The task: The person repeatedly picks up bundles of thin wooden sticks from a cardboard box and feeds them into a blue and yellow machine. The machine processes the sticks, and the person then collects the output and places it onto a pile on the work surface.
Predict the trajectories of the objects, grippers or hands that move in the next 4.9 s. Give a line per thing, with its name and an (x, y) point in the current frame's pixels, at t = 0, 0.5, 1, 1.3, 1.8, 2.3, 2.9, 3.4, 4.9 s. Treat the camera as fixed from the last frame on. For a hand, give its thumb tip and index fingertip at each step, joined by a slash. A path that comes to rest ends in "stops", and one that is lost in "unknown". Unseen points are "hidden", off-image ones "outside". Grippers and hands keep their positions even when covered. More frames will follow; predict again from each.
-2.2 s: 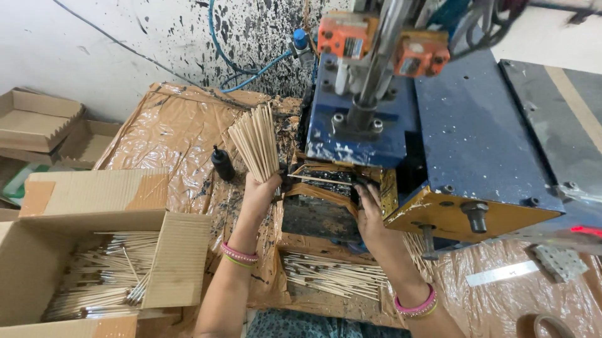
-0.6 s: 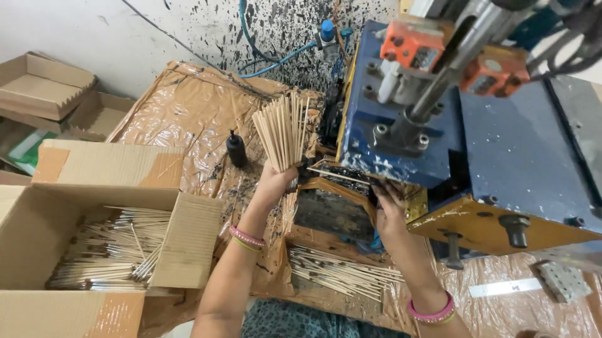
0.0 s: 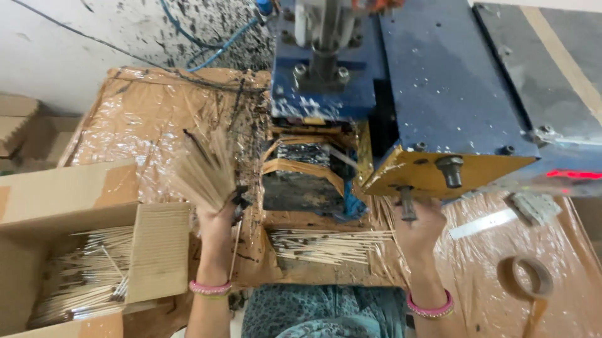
bundle of thin wooden sticks: (207, 174) (269, 203) (234, 120) (236, 121) (236, 200) (224, 132) (234, 114) (238, 201) (197, 195)
thin wooden stick: hidden (318, 221) (303, 151) (307, 148) hidden hidden hidden hidden hidden
thin wooden stick: hidden hidden hidden hidden (284, 192) (301, 161) (302, 143) hidden hidden
left hand: (234, 200)/(228, 181) (273, 231)/(281, 204) (260, 152)/(260, 141) (260, 154)/(262, 145) (259, 222)/(263, 211) (252, 166)/(254, 152) (257, 151)/(258, 140) (261, 223)/(267, 212) (235, 217)/(234, 205)
right hand: (398, 200)/(396, 187) (355, 216)/(351, 204) (350, 166)/(340, 153) (355, 164)/(347, 152) (407, 216)/(413, 197) (347, 175)/(339, 167) (354, 163)/(351, 155) (400, 219)/(409, 199) (415, 215)/(417, 201)

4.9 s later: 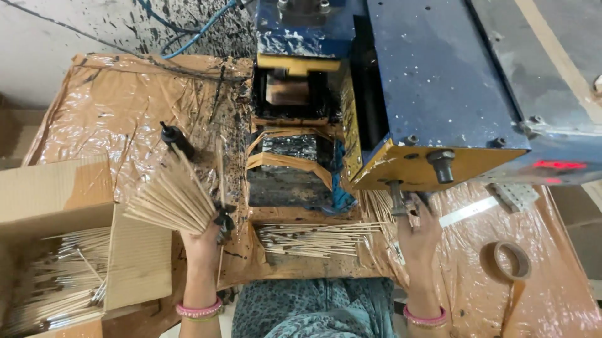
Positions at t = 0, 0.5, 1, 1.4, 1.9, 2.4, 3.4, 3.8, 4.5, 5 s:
bundle of thin wooden sticks: (179, 199) (200, 135) (218, 113) (190, 173) (227, 167) (217, 115) (248, 184) (217, 114) (190, 180) (227, 173)
thin wooden stick: (221, 174) (279, 164) (289, 144) hidden hidden hidden hidden hidden hidden hidden
thin wooden stick: hidden hidden hidden hidden (301, 194) (270, 143) hidden hidden hidden hidden
thin wooden stick: hidden hidden hidden hidden hidden hidden (314, 202) (287, 145) hidden hidden
left hand: (220, 220)/(218, 208) (235, 176)/(237, 162) (245, 149)/(245, 143) (225, 199)/(223, 185) (253, 204)/(260, 173) (243, 149)/(245, 141) (264, 214)/(272, 186) (244, 146)/(244, 134) (225, 198)/(223, 186) (251, 202)/(256, 182)
right hand: (404, 212)/(407, 198) (327, 169)/(320, 160) (337, 157)/(333, 146) (405, 197)/(407, 191) (347, 198)/(343, 188) (341, 167)/(337, 154) (357, 199)/(353, 189) (328, 160)/(319, 143) (407, 202)/(406, 190) (345, 197)/(339, 188)

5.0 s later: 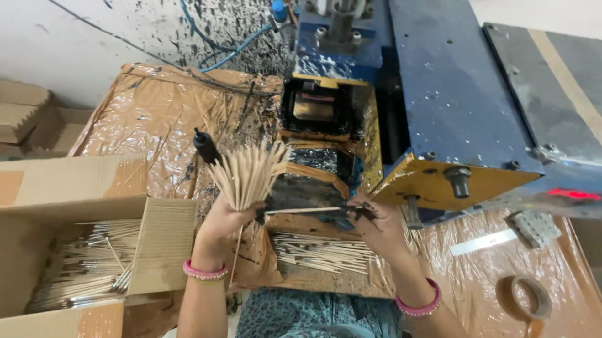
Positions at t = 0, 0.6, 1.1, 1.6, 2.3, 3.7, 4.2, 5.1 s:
bundle of thin wooden sticks: (246, 178) (251, 119) (203, 187) (251, 178) (228, 234) (229, 158) (245, 120) (255, 118)
thin wooden stick: (306, 210) (304, 157) hidden hidden hidden hidden hidden hidden
thin wooden stick: hidden hidden (234, 166) (301, 185) hidden (310, 187) (314, 158) hidden
left hand: (266, 209)/(273, 190) (270, 149)/(271, 145) (238, 204)/(236, 187) (270, 211)/(279, 188) (230, 240)/(222, 231) (265, 179)/(260, 168) (270, 156)/(272, 152) (276, 148)/(277, 142)
right hand: (356, 213)/(351, 204) (356, 180)/(353, 165) (425, 225)/(427, 220) (367, 211)/(365, 199) (244, 286)/(229, 285) (359, 199)/(354, 187) (358, 175)/(352, 165) (366, 182)/(365, 169)

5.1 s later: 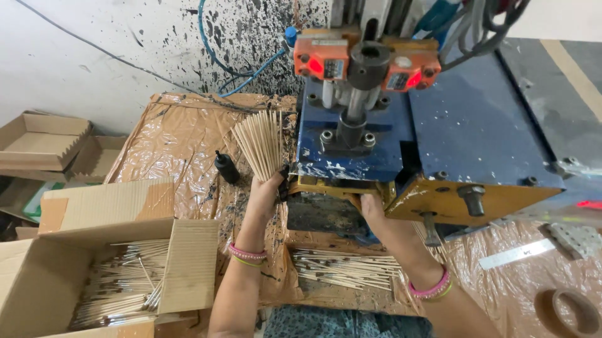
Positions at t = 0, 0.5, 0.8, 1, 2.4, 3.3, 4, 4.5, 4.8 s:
bundle of thin wooden sticks: (261, 146) (209, 228) (312, 252) (250, 178) (300, 232) (255, 150) (307, 224) (261, 142) (260, 146)
thin wooden stick: hidden (241, 200) (347, 253) (316, 209) hidden hidden hidden hidden hidden
thin wooden stick: hidden hidden hidden hidden (337, 239) (321, 175) hidden hidden hidden
thin wooden stick: hidden hidden hidden hidden hidden hidden (344, 237) (321, 173) (322, 171)
left hand: (282, 174)/(283, 168) (242, 247)/(243, 237) (293, 272)/(292, 268) (272, 209)/(274, 196) (290, 251)/(288, 245) (279, 180)/(280, 173) (292, 247)/(304, 227) (282, 174)/(284, 172) (280, 177)/(283, 172)
right hand: (372, 203)/(370, 191) (432, 248)/(436, 232) (365, 255)/(361, 248) (360, 219)/(359, 208) (366, 241)/(363, 224) (368, 191)/(363, 182) (367, 241)/(367, 222) (364, 191)/(356, 180) (367, 192)/(365, 183)

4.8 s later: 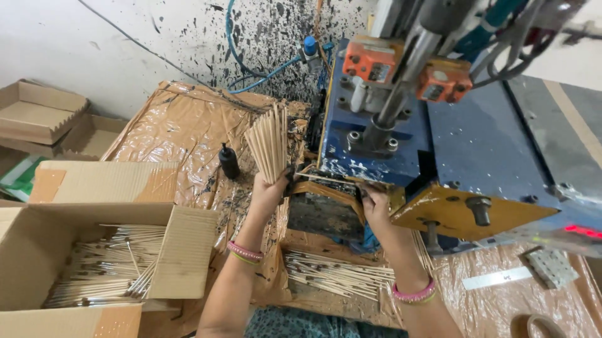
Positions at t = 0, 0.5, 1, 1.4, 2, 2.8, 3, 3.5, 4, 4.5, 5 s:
bundle of thin wooden sticks: (269, 146) (230, 239) (261, 158) (274, 136) (228, 208) (270, 137) (272, 139) (237, 212) (269, 191) (278, 137) (230, 216)
thin wooden stick: hidden hidden (321, 196) (309, 173) hidden hidden hidden hidden hidden hidden hidden
thin wooden stick: hidden hidden hidden hidden (264, 192) (320, 177) (323, 178) hidden hidden hidden hidden
thin wooden stick: hidden hidden hidden hidden hidden hidden hidden (259, 186) (323, 214) (310, 172) hidden
left hand: (285, 179)/(289, 174) (248, 259)/(248, 251) (279, 190)/(281, 185) (289, 168)/(292, 163) (253, 229)/(256, 221) (286, 169)/(287, 162) (288, 169)/(291, 165) (255, 223)/(260, 215) (284, 214)/(289, 202) (289, 170)/(291, 164) (251, 241)/(253, 224)
right hand: (367, 204)/(366, 195) (422, 269)/(429, 254) (364, 211)/(357, 204) (368, 202)/(366, 189) (430, 259)/(439, 243) (363, 202)/(355, 186) (367, 201)/(362, 189) (436, 253)/(441, 242) (369, 223)/(363, 216) (372, 205)/(367, 192) (429, 254)/(433, 243)

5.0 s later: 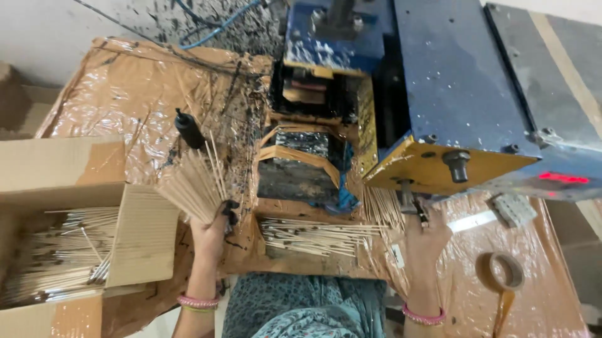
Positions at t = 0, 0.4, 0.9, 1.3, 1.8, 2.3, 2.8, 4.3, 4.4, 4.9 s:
bundle of thin wooden sticks: (196, 188) (284, 188) (230, 99) (229, 129) (282, 211) (233, 95) (222, 107) (232, 97) (222, 114) (280, 204)
thin wooden stick: (217, 164) (334, 203) (293, 136) (295, 142) hidden hidden hidden hidden hidden hidden
thin wooden stick: hidden hidden hidden hidden (312, 203) (294, 138) (296, 135) hidden hidden hidden
left hand: (223, 212)/(223, 194) (278, 213)/(279, 205) (256, 133)/(258, 125) (244, 157)/(246, 152) (262, 225)/(261, 225) (253, 133)/(254, 129) (252, 139)/(254, 136) (255, 137)/(256, 129) (248, 147)/(250, 143) (269, 225)/(279, 208)
right hand: (408, 210)/(412, 199) (362, 207)/(359, 196) (341, 159)/(331, 144) (351, 163)/(345, 152) (367, 220)/(370, 199) (339, 157)/(327, 144) (347, 155)/(341, 145) (344, 150)/(337, 139) (356, 160)/(354, 150) (357, 219)/(359, 200)

